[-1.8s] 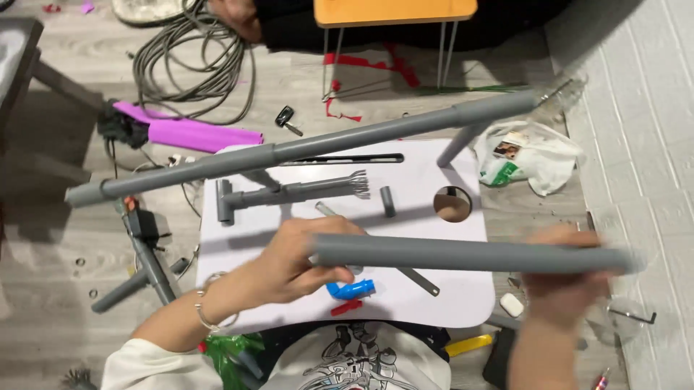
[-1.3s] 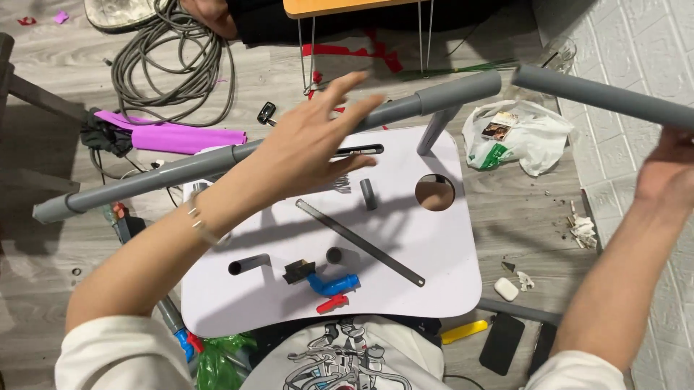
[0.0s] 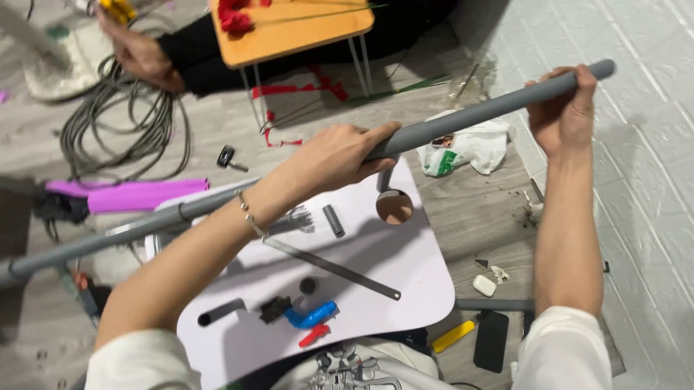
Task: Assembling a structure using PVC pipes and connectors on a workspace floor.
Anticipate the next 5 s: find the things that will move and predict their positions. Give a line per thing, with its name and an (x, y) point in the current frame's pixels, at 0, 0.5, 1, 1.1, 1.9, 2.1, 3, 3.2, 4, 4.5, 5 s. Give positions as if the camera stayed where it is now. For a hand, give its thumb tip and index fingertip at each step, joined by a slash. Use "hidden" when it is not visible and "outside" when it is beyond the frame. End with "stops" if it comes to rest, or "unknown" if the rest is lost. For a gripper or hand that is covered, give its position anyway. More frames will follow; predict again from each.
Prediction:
straight gray PVC pipe: (510, 103) (492, 109) (445, 151) (451, 150) hidden hidden hidden hidden (484, 100) (494, 98) (486, 101)
long gray PVC pipe frame with two branches: (233, 197) (280, 185) (286, 178) (280, 176) (293, 164) (296, 167) (276, 167) (271, 175) (251, 170) (255, 179) (257, 170)
gray T-shaped pipe piece with frayed end: (271, 225) (193, 257) (123, 309) (115, 311) (120, 303) (138, 297) (186, 258) (202, 243) (177, 219) (168, 218) (171, 233)
short gray PVC pipe: (220, 313) (239, 302) (253, 293) (247, 300) stops
left hand: (391, 161)/(396, 124) (304, 265)/(294, 254) (259, 315)/(242, 293) (240, 280)/(197, 258) (230, 145)/(226, 148) (241, 153)/(237, 152) (231, 143)/(230, 156) (212, 141)/(212, 152) (190, 182)/(193, 201) (189, 191)/(191, 192) (196, 197)/(199, 209)
right hand: (579, 65)/(562, 76) (447, 184)/(435, 143) (408, 179)/(406, 168) (408, 179)/(406, 173) outside/(362, 387) outside/(374, 387) (364, 365)/(369, 352) (386, 336)/(380, 326) (360, 140)/(369, 157) (363, 140)/(368, 155) (356, 139)/(356, 134)

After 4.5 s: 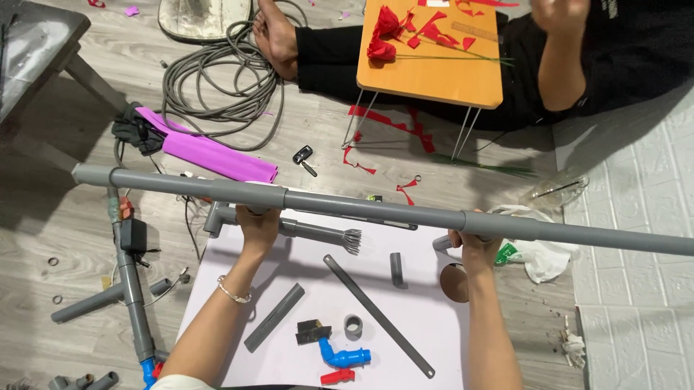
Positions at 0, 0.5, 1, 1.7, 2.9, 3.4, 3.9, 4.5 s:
straight gray PVC pipe: (623, 241) (620, 242) (614, 241) (644, 239) (645, 241) (641, 241) (642, 242) (637, 237)
long gray PVC pipe frame with two branches: (320, 204) (326, 203) (322, 203) (327, 196) (329, 180) stops
left hand: (276, 197)/(277, 198) (277, 203)/(277, 216) (276, 199)/(279, 214) (290, 200)/(288, 225) (283, 190)/(282, 220) (284, 196)/(282, 226) (283, 197)/(282, 227) (299, 202)/(298, 219)
right hand: (458, 219)/(460, 235) (462, 218)/(466, 214) (465, 223)/(466, 243) (438, 224)/(436, 236) (440, 220)/(437, 230) stops

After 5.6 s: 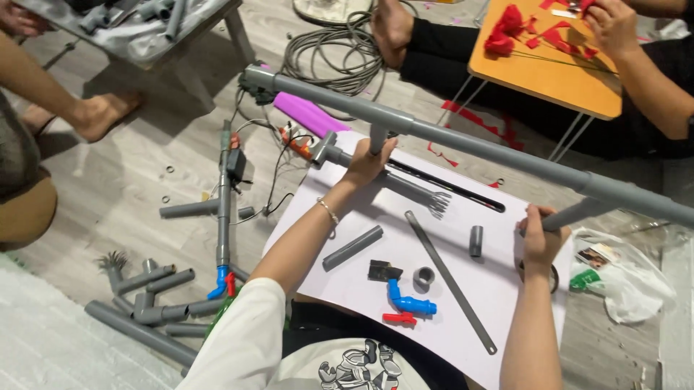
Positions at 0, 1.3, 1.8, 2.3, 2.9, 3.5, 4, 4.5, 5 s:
straight gray PVC pipe: (674, 211) (675, 211) (666, 210) (668, 248) outside outside outside outside outside
long gray PVC pipe frame with two branches: (439, 135) (438, 128) (435, 130) (428, 125) (461, 92) (530, 75) (450, 115) (424, 128) (403, 129)
gray T-shaped pipe piece with frayed end: (380, 177) (375, 169) (373, 170) (370, 164) (395, 136) (444, 105) (392, 155) (371, 165) (360, 168)
left hand: (395, 142)/(385, 161) (382, 162)/(364, 157) (382, 164)/(365, 159) (376, 162)/(362, 147) (360, 137)/(349, 110) (364, 140)/(358, 118) (416, 159)/(412, 129) outside outside
right hand: (529, 205)/(526, 208) (525, 199)/(514, 209) (523, 199)/(515, 208) (510, 226)/(512, 236) (534, 209)/(532, 232) (554, 209)/(554, 230) (533, 215)/(546, 235) (519, 216)/(528, 233) (515, 227)/(517, 217)

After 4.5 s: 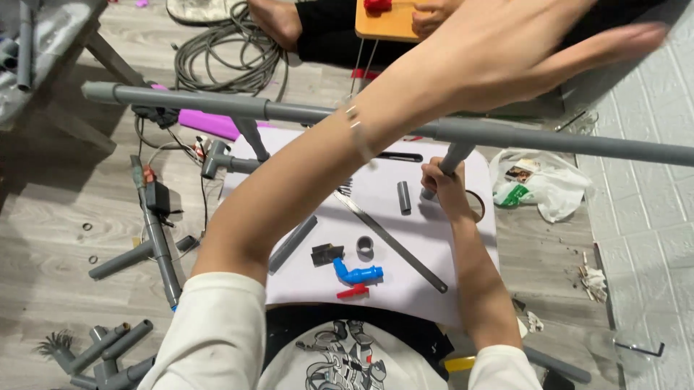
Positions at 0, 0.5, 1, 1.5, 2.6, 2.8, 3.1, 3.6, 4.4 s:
straight gray PVC pipe: (602, 146) (599, 151) (566, 142) (564, 139) (560, 158) (560, 180) (593, 204) (605, 229) (645, 287)
long gray PVC pipe frame with two branches: (309, 115) (299, 119) (335, 123) (347, 114) (343, 125) (333, 127) (334, 133) (325, 135) (434, 3)
gray T-shaped pipe piece with frayed end: (271, 168) (272, 172) (299, 176) (311, 171) (307, 175) (300, 177) (297, 176) (293, 172) (306, 48)
left hand: (632, 51)/(600, 25) (567, 126)/(552, 73) (421, 38)/(411, 7) (329, 59)/(321, 46) (327, 59)/(310, 87) (329, 64)/(313, 85) (310, 49)/(303, 42) (226, 159)/(211, 138) (258, 173)/(253, 161)
right hand: (424, 170)/(435, 184) (432, 179)/(432, 169) (449, 166)/(454, 184) (461, 164)/(462, 173) (463, 181)/(459, 176) (467, 198)/(459, 189) (465, 203)/(463, 192) (461, 202)/(472, 215) (535, 186)/(534, 200)

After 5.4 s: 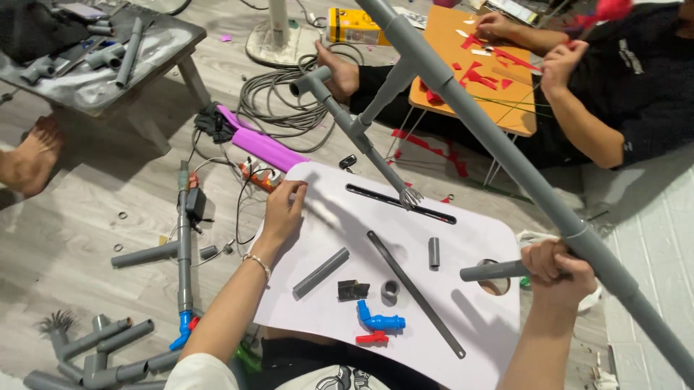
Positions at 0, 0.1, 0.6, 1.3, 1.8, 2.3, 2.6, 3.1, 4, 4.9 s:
straight gray PVC pipe: (661, 341) (635, 346) (546, 349) (527, 350) outside (517, 385) (525, 371) (568, 352) (658, 310) (607, 255)
long gray PVC pipe frame with two branches: (468, 112) (444, 118) (364, 138) (355, 153) (338, 182) (352, 166) (370, 148) (318, 185) (409, 119) (451, 124)
gray T-shaped pipe piece with frayed end: (358, 135) (346, 138) (314, 155) (310, 175) (303, 182) (310, 183) (314, 171) (311, 193) (320, 164) (347, 172)
left hand: (305, 189)/(307, 186) (309, 190)/(311, 185) (289, 140)/(321, 135) (290, 146)/(311, 158) (295, 151)/(305, 155) (296, 148)/(311, 150) (274, 146)/(260, 135) (314, 135)/(312, 149) (343, 121)/(341, 134) (384, 148)/(380, 153)
right hand: (563, 262)/(567, 275) (538, 270)/(541, 282) (459, 280)/(454, 260) (433, 274)/(438, 298) (408, 333)/(416, 333) (434, 326)/(437, 315) (458, 335)/(464, 333) (418, 329)/(426, 329) (538, 245)/(551, 268) (392, 113)/(413, 105)

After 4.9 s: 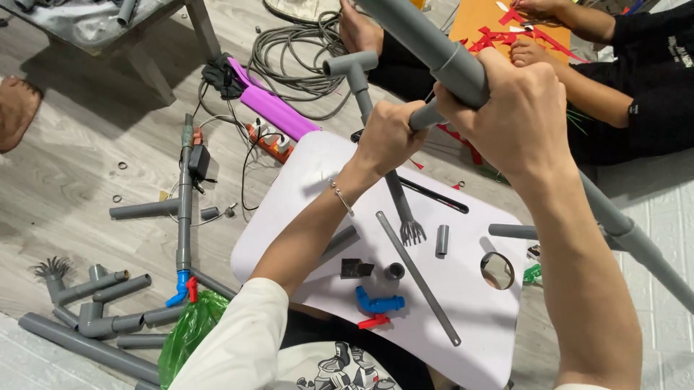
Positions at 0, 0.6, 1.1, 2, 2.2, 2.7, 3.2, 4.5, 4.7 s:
straight gray PVC pipe: (667, 276) (656, 270) (644, 278) outside outside hidden hidden (623, 311) (627, 317)
long gray PVC pipe frame with two branches: (510, 108) (559, 124) (544, 169) (516, 158) (513, 157) (506, 163) (507, 131) (490, 151) (490, 150)
gray T-shaped pipe piece with frayed end: (380, 146) (353, 174) (343, 183) (339, 156) (333, 157) (337, 174) (383, 165) (375, 159) (377, 160)
left hand: (424, 126)/(420, 130) (373, 134)/(364, 150) (343, 171)/(342, 150) (296, 137)/(294, 131) (287, 126)/(302, 131) (320, 130)/(321, 129) (358, 119)/(371, 111) (342, 105)/(351, 110) (334, 112)/(353, 103)
right hand: (446, 86)/(473, 80) (495, 104)/(514, 98) (488, 161)/(506, 152) (454, 144)/(484, 139) (447, 142)/(479, 138) (449, 150)/(476, 149) (448, 109)/(470, 101) (455, 136)/(464, 86) (461, 127)/(473, 77)

